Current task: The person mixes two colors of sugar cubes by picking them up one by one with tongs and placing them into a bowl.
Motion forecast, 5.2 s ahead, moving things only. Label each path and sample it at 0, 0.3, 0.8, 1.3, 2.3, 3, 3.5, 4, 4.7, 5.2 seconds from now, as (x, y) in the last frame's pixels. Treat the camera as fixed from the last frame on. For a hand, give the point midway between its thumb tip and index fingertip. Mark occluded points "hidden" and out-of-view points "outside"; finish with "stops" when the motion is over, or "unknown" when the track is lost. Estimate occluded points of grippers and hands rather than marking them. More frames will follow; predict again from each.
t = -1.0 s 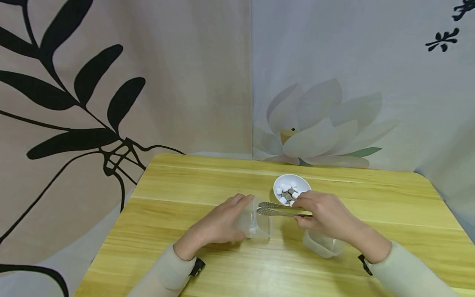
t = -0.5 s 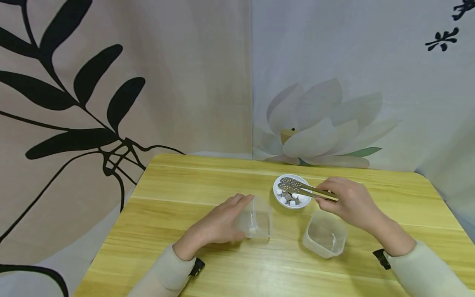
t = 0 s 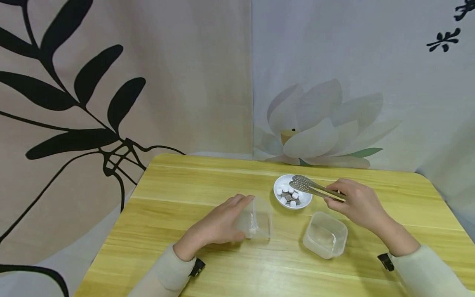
metal tongs: (319, 189) (322, 190) (313, 196) (298, 207) (275, 223) (281, 222) (294, 211) (320, 198) (335, 195) (353, 198)
white sugar cube: (254, 229) (254, 229) (254, 229) (254, 229) hidden (256, 224) (269, 209) hidden hidden hidden
right hand: (322, 196) (325, 196) (317, 201) (303, 211) (278, 224) (282, 224) (298, 215) (323, 204) (337, 201) (353, 204)

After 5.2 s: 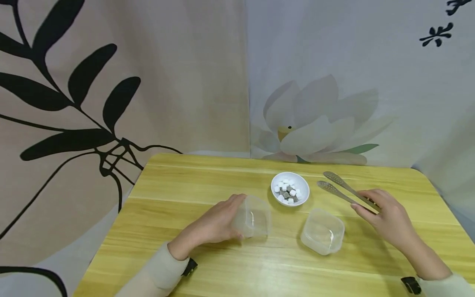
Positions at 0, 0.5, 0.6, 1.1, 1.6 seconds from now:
metal tongs: (350, 194) (359, 201) (359, 203) (354, 210) (352, 213)
right hand: (350, 201) (359, 207) (359, 209) (355, 216) (353, 220)

